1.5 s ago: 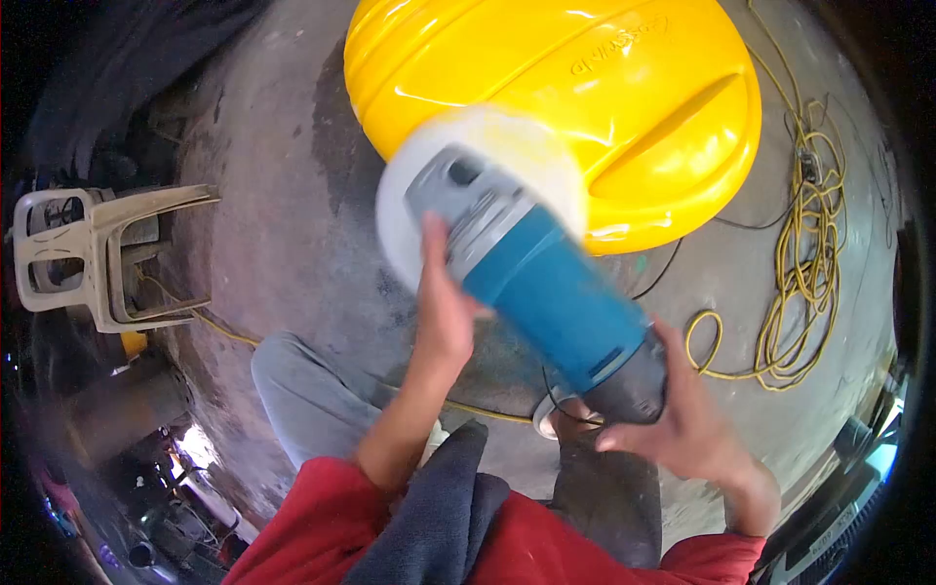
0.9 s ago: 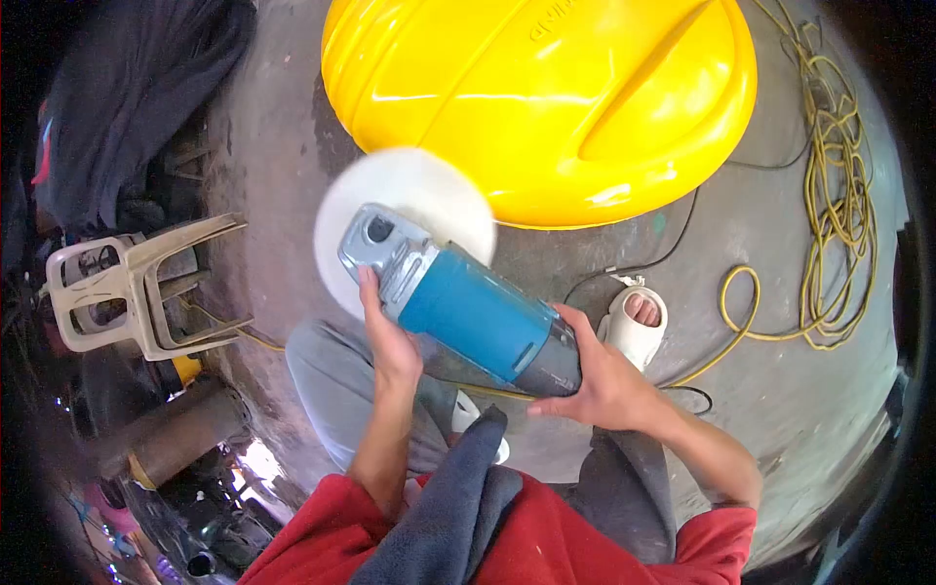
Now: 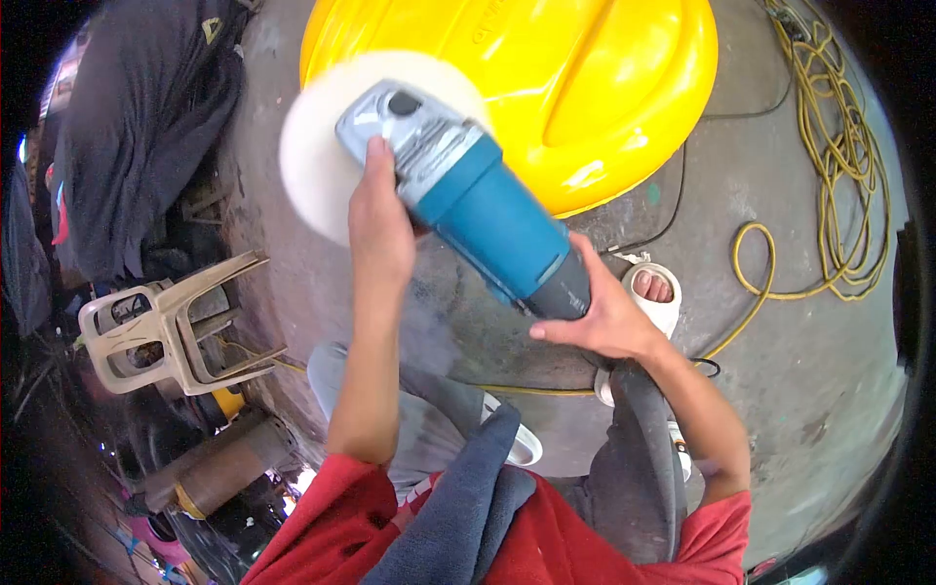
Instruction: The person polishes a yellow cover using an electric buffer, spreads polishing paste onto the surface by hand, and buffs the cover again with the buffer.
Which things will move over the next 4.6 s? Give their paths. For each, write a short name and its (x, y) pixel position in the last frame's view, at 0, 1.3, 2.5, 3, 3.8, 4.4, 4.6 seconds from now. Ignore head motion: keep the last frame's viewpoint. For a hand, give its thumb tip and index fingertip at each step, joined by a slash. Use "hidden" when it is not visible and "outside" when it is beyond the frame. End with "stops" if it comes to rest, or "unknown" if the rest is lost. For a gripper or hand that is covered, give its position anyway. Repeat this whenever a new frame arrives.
teal electric buffer with white pad: (461, 197) (462, 286) (481, 268) (472, 201) (361, 201) (348, 185) (384, 118)
left hand: (371, 140)/(410, 138) (379, 286)/(432, 264) (392, 262)/(423, 238) (383, 177)/(423, 161) (284, 154)/(324, 144) (274, 132)/(303, 123) (305, 41)/(347, 52)
right hand: (533, 337)/(552, 235) (581, 432)/(600, 273) (575, 409)/(617, 264) (559, 372)/(626, 235) (421, 314)/(462, 222) (400, 295)/(438, 214) (407, 239)/(457, 164)

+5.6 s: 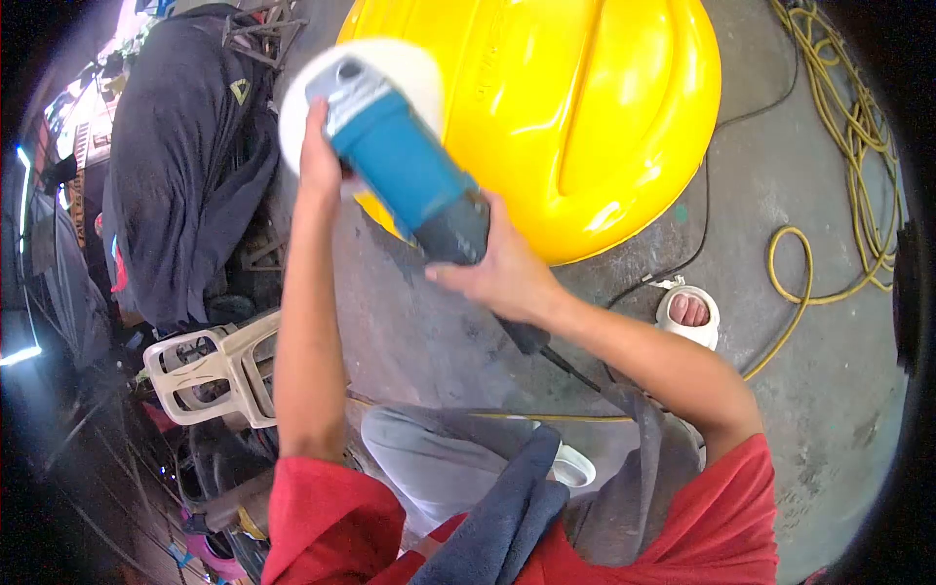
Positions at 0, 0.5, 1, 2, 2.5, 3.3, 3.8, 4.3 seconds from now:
teal electric buffer with white pad: (392, 156) (396, 150) (387, 253) outside outside (410, 26) (400, 276) (409, 171)
left hand: (326, 97)/(349, 103) (321, 91)/(358, 98) (298, 221)/(332, 208) outside outside outside (357, 259)/(358, 240) (366, 119)/(373, 126)
right hand: (439, 269)/(485, 187) (444, 258)/(489, 177) (451, 351)/(473, 267) (422, 95)/(467, 54) (407, 68)/(452, 39) (414, 123)/(463, 75) (459, 372)/(483, 291) (432, 288)/(482, 206)

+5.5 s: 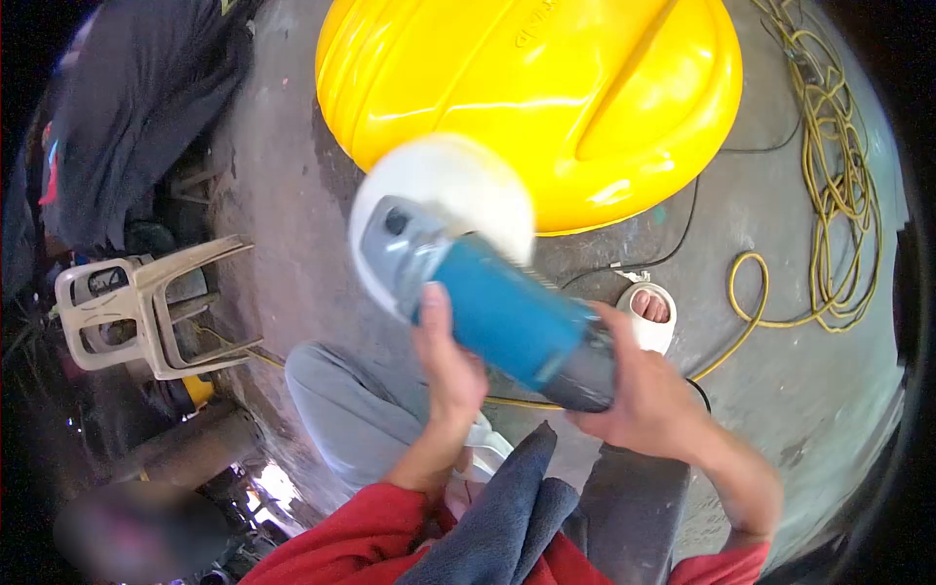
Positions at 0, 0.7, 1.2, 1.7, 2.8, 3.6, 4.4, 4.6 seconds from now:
teal electric buffer with white pad: (475, 292) (529, 193) (541, 216) (494, 329) (549, 273) (509, 268) (584, 350) (634, 334)
left hand: (417, 286)/(446, 259) (486, 148)/(476, 135) (472, 145)/(484, 133) (428, 328)/(459, 296) (561, 291)/(514, 236) (505, 263)/(479, 228) (610, 367)/(575, 323) (660, 364)/(631, 311)
right hand: (575, 427)/(593, 315) (601, 389)/(654, 261) (596, 394)/(640, 272) (587, 431)/(598, 332) (604, 393)/(628, 308) (579, 376)/(596, 295) (648, 445)/(660, 363) (677, 448)/(701, 364)

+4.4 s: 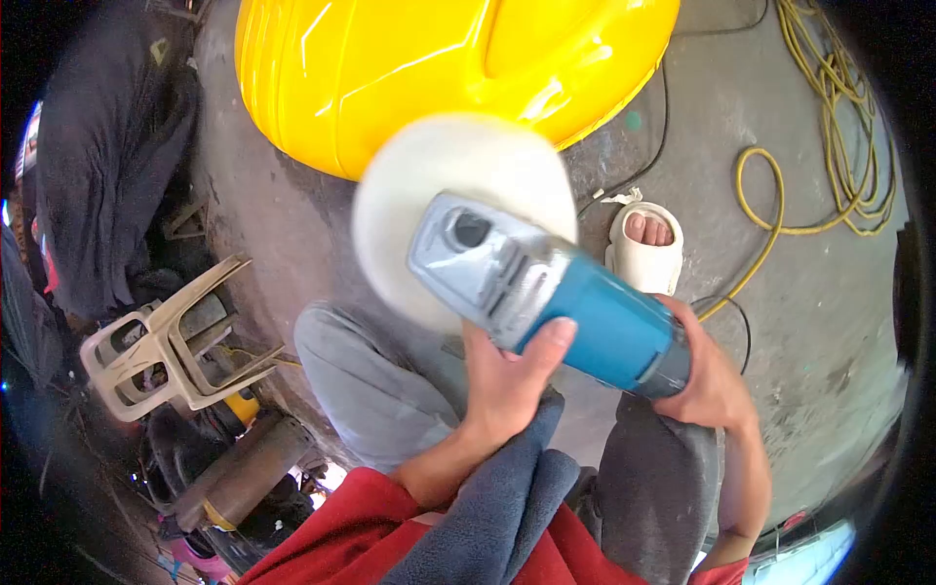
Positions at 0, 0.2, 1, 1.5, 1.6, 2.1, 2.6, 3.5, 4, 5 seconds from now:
teal electric buffer with white pad: (548, 297) (610, 268) (578, 289) (474, 278) (491, 236) (418, 204) (426, 257) (260, 340) (265, 382) (295, 310)
glossy yellow cover: (456, 32) (456, 32) (456, 32) (456, 32) (456, 32) (456, 32) (456, 32) (433, 11) (382, 32) (361, 48)
left hand: (570, 316)/(527, 268) (636, 305)/(591, 239) (600, 316)/(559, 255) (455, 293)/(454, 257) (457, 240)/(447, 201) (394, 194)/(375, 160) (417, 247)/(380, 215) (204, 371)/(216, 316) (216, 407)/(224, 356) (245, 349)/(261, 298)
right hand: (659, 400)/(657, 297) (694, 402)/(710, 292) (679, 387)/(682, 285) (613, 375)/(603, 271) (613, 372)/(619, 255) (555, 346)/(558, 228) (560, 358)/(548, 252) (643, 97)/(652, 61) (556, 137)/(571, 76) (442, 389)/(416, 269)

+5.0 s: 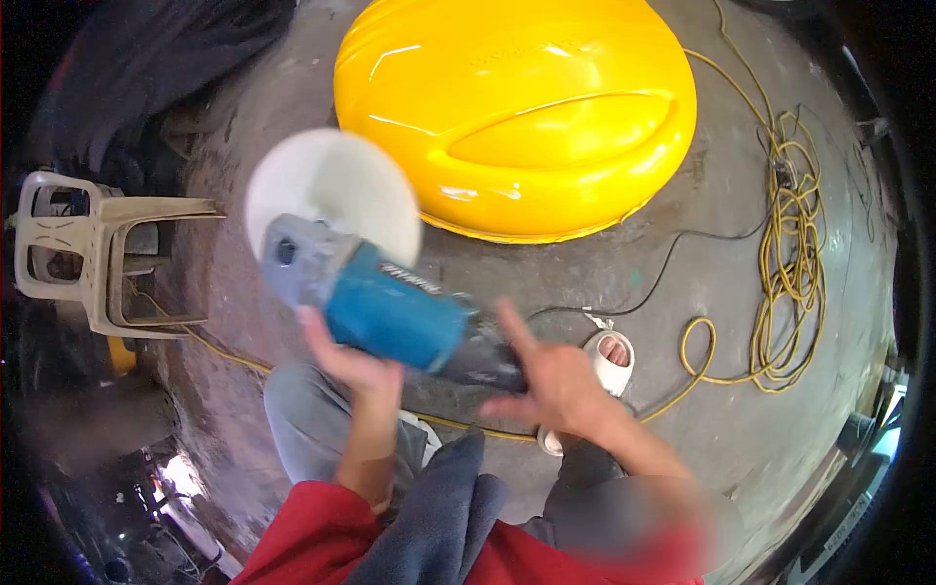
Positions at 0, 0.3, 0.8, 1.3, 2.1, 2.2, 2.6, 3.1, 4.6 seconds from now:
teal electric buffer with white pad: (380, 300) (571, 320) (460, 302) (554, 314) (495, 317) (540, 331) (456, 301) (517, 317) (531, 336)
left hand: (296, 309)/(324, 266) (555, 334)/(539, 298) (390, 292)/(416, 269) (516, 305)/(519, 292) (434, 317)/(454, 294) (478, 329)/(498, 309) (398, 298)/(413, 276) (462, 304)/(474, 286) (481, 334)/(498, 317)
right hand: (497, 417)/(504, 317) (627, 401)/(651, 330) (546, 361)/(543, 293) (604, 404)/(623, 337) (589, 372)/(576, 308) (616, 386)/(612, 323) (555, 348)/(536, 288) (580, 386)/(592, 321) (599, 389)/(602, 330)

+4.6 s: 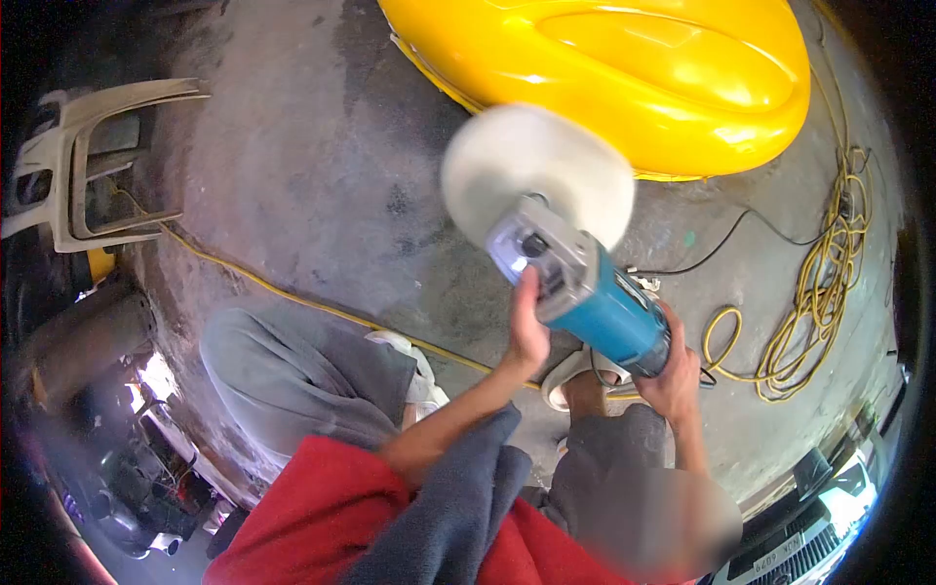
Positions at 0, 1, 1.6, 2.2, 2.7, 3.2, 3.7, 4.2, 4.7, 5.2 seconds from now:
teal electric buffer with white pad: (578, 285) (463, 212) (443, 192) (655, 297) (548, 232) (658, 288) (547, 235) (446, 203) (402, 145) (407, 152)
left hand: (519, 272)/(540, 250) (382, 191)/(415, 171) (364, 157)/(390, 152) (668, 274)/(647, 252) (485, 174)/(500, 157) (672, 241)/(637, 213) (463, 182)/(510, 171) (376, 173)/(422, 153) (338, 115)/(381, 114) (340, 122)/(375, 115)
right hand: (637, 366)/(661, 302) (560, 313)/(575, 231) (539, 306)/(563, 225) (623, 402)/(678, 355) (597, 358)/(633, 281) (641, 404)/(695, 343) (618, 363)/(661, 276) (550, 321)/(568, 220) (485, 243)/(505, 156) (492, 246)/(509, 168)

